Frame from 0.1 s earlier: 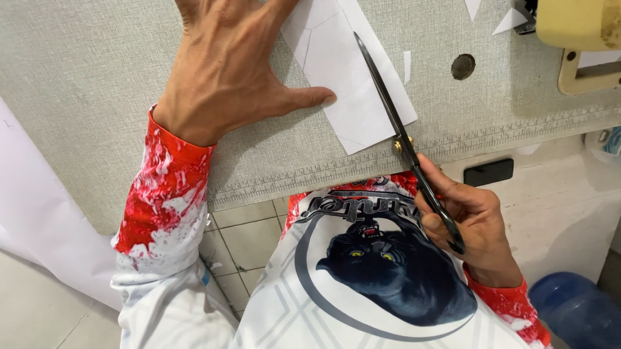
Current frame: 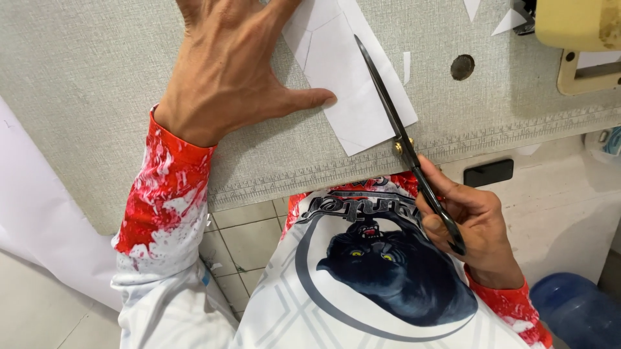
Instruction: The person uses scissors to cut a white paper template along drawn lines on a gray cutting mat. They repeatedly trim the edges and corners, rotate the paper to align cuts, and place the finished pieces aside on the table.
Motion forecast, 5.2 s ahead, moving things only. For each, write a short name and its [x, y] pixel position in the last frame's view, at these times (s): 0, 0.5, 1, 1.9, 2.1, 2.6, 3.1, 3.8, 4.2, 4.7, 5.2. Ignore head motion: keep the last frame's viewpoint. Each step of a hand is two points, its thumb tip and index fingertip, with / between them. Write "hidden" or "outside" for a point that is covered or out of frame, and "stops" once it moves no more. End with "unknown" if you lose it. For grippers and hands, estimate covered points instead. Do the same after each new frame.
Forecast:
black tailor scissors: [408, 149] [406, 143] [407, 145] [402, 140] [402, 139] [399, 131] [399, 134] [392, 121] stops
white paper template: [340, 50] [340, 50] [340, 55] [340, 59] [340, 61] [341, 62] [342, 63] [345, 66] stops
left hand: [330, 99]/outside [332, 102]/outside [334, 107]/outside [337, 115]/outside [340, 115]/outside [344, 119]/outside [345, 120]/outside [352, 124]/outside [358, 116]/outside [346, 69]/outside [342, 81]/outside
right hand: [423, 226]/[423, 160] [426, 217]/[421, 152] [423, 225]/[423, 157] [422, 218]/[420, 154] [422, 218]/[420, 154] [414, 209]/[414, 145] [413, 211]/[415, 147] [403, 199]/[404, 137] [409, 199]/[404, 139] [401, 204]/[404, 144] [401, 202]/[403, 141]

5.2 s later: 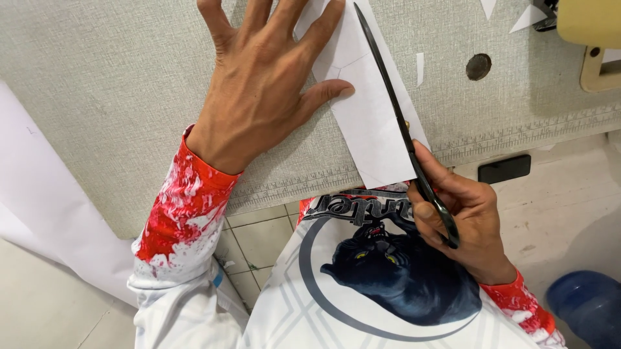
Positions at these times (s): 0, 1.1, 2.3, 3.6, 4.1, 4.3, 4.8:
black tailor scissors: [404, 127] [397, 110] [391, 98] [387, 86] [386, 81] [385, 76] [386, 70]
left hand: [353, 85]/[337, 1] [366, 92]/[340, 6] [360, 101]/[340, 8] [367, 111]/[351, 13] [370, 115]/[351, 15] [369, 113]/[352, 16] [363, 116]/[353, 18]
right hand: [414, 207]/[416, 144] [408, 191]/[407, 128] [405, 182]/[404, 120] [402, 165]/[401, 102] [399, 158]/[398, 98] [395, 154]/[397, 92] [397, 149]/[400, 83]

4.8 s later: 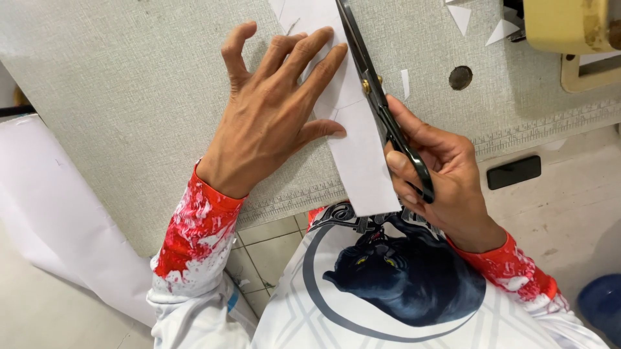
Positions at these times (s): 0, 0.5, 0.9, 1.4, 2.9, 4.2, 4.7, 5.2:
black tailor scissors: [375, 87] [371, 86] [375, 83] [373, 80] [495, 83] [463, 87] [461, 84] [458, 85]
white paper template: [343, 101] [342, 98] [342, 97] [342, 101] [275, 118] [292, 176] [288, 168] [287, 169]
long thin paper offcut: hidden hidden hidden hidden [333, 192] [263, 243] stops
left hand: [357, 130]/[340, 46] [356, 133]/[341, 46] [358, 133]/[313, 13] [361, 140]/[313, 23] [329, 282]/[342, 255] [320, 161]/[314, 152] [359, 127]/[351, 127] [369, 133]/[349, 132]
right hand: [390, 158]/[390, 98] [387, 156]/[387, 96] [397, 150]/[390, 91] [393, 150]/[390, 91] [512, 163]/[517, 86] [480, 156]/[484, 89] stops

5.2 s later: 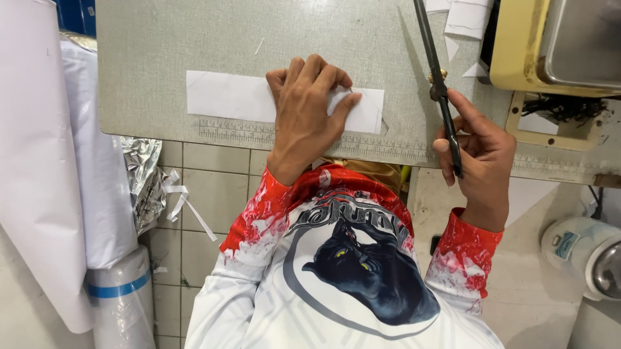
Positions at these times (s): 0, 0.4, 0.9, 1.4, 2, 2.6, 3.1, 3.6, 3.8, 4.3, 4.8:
black tailor scissors: [438, 81] [439, 81] [438, 83] [441, 203] [421, 202] [416, 210] stops
white paper template: [281, 102] [282, 102] [283, 105] [295, 121] [302, 118] [304, 111] [299, 112] [299, 113] [300, 112] [303, 110] [308, 107]
left hand: [361, 97]/[345, 89] [361, 89]/[342, 85] [353, 95]/[343, 90] [372, 105]/[361, 94] [378, 104]/[368, 94] [378, 100]/[369, 92] [377, 100]/[367, 91] [378, 101]/[368, 92] [377, 101]/[367, 92] [377, 101]/[369, 94] [379, 101]/[373, 94]
right hand: [435, 141]/[453, 93] [436, 140]/[454, 94] [434, 140]/[455, 97] [467, 256]/[452, 209] [435, 257]/[433, 212] [414, 263]/[429, 220] [407, 262]/[425, 218] stops

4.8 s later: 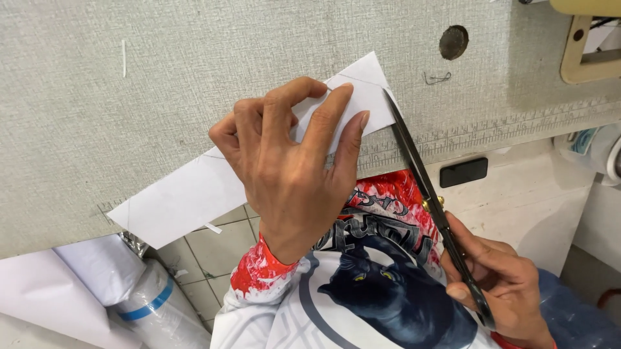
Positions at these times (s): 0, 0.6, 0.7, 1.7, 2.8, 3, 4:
black tailor scissors: [434, 206] [431, 207] [430, 205] [422, 183] [429, 198] [424, 195] [421, 195]
white paper template: [247, 155] [257, 157] [257, 156] [266, 159] [199, 113] [195, 110] [196, 109]
left hand: [363, 105]/[348, 92] [366, 104]/[352, 93] [369, 105]/[353, 92] [378, 120]/[358, 103] [343, 151]/[326, 138] stops
right hand: [447, 288]/[457, 217] [449, 287]/[454, 218] [449, 286]/[452, 216] [438, 270]/[442, 195] [468, 276]/[450, 205] [458, 276]/[445, 201] [452, 281]/[442, 203]

